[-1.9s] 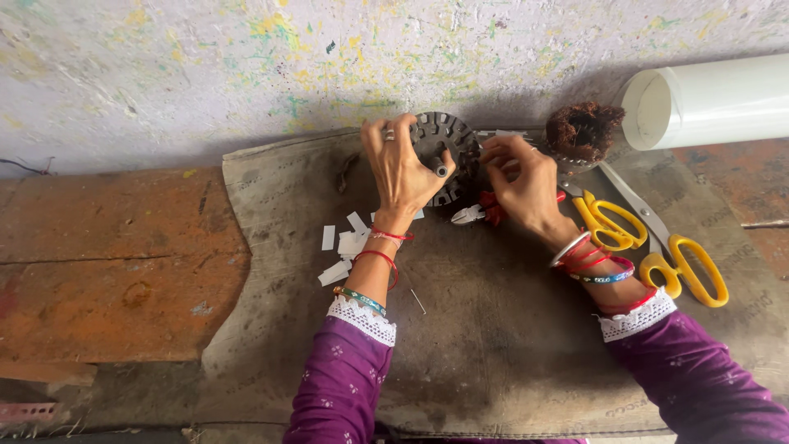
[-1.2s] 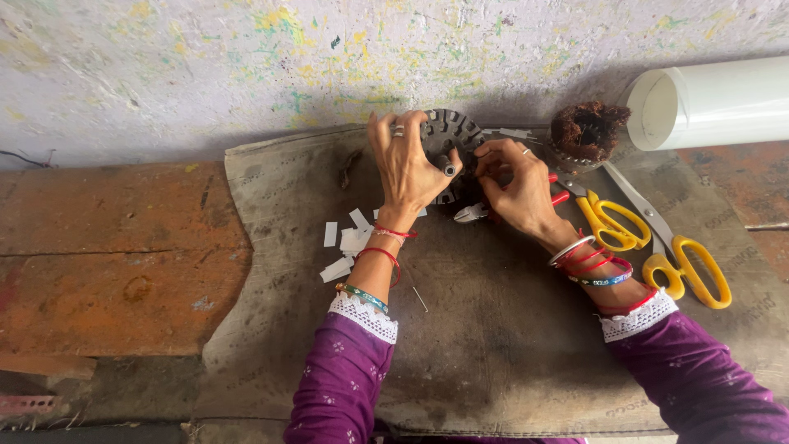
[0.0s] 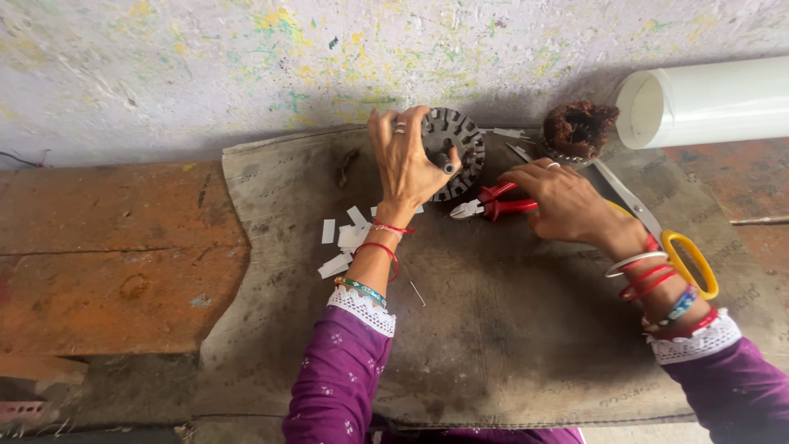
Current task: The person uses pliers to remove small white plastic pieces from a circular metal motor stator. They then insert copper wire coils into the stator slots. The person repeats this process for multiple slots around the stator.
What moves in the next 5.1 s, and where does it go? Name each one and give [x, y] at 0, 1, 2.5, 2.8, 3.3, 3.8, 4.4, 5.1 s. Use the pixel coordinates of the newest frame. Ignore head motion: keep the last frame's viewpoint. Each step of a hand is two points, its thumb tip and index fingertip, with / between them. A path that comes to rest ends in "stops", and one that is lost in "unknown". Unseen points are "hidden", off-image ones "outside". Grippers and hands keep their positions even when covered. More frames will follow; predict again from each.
red-handled pliers: [493, 203] [497, 203] [514, 183] [516, 184] stops
left hand: [451, 147]/[427, 110] [451, 145]/[427, 110] [457, 150]/[439, 111] [458, 150]/[440, 112] [456, 151]/[440, 114] [453, 153]/[426, 121] [460, 158]/[439, 126] [459, 158]/[440, 125]
right hand: [536, 213]/[504, 173] [514, 214]/[506, 185] [537, 208]/[547, 181] [540, 210]/[544, 181] [542, 204]/[550, 180] [537, 207]/[540, 187] [542, 210]/[546, 183] [544, 206]/[546, 182]

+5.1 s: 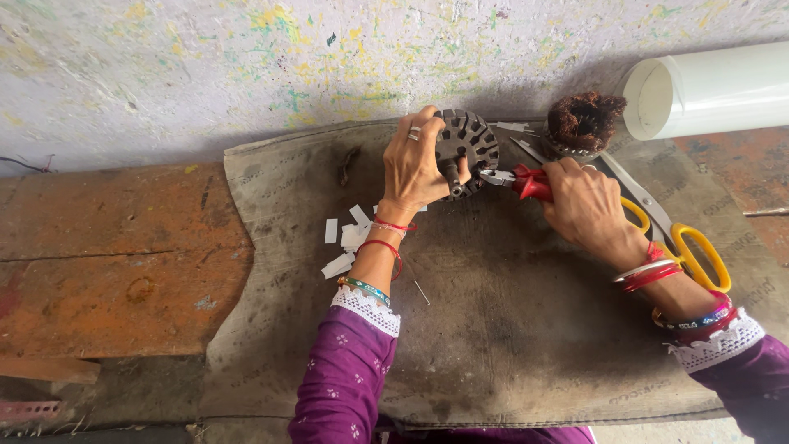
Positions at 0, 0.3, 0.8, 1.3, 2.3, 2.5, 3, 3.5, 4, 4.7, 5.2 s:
red-handled pliers: [524, 183] [524, 185] [523, 187] [526, 205] [512, 225] stops
right hand: [550, 202]/[552, 177] [548, 200]/[555, 179] [543, 204]/[552, 189] [539, 210]/[546, 191] [487, 167]/[494, 145] [485, 167]/[494, 147] [484, 166]/[493, 154] [487, 165]/[493, 152] [470, 177]/[486, 114] [479, 171]/[491, 114] [483, 162]/[491, 117]

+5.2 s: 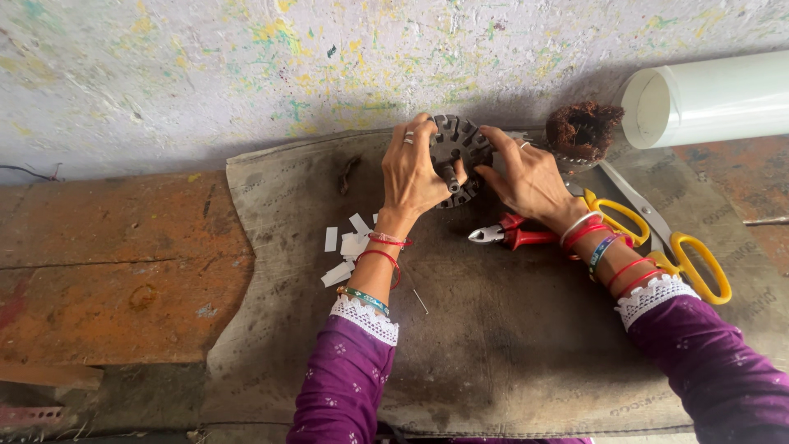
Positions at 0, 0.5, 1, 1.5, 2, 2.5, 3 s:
left hand: [456, 157]/[434, 129] [451, 152]/[427, 123] [465, 160]/[428, 118] [474, 162]/[432, 118] [457, 150]/[420, 117] [460, 153]/[422, 118] [460, 155]/[428, 118]
right hand: [482, 172]/[489, 127] [514, 152]/[509, 139] [493, 173]/[488, 166] [499, 187]/[481, 180] [507, 172]/[498, 159] [501, 182]/[482, 164] [499, 192]/[483, 181]

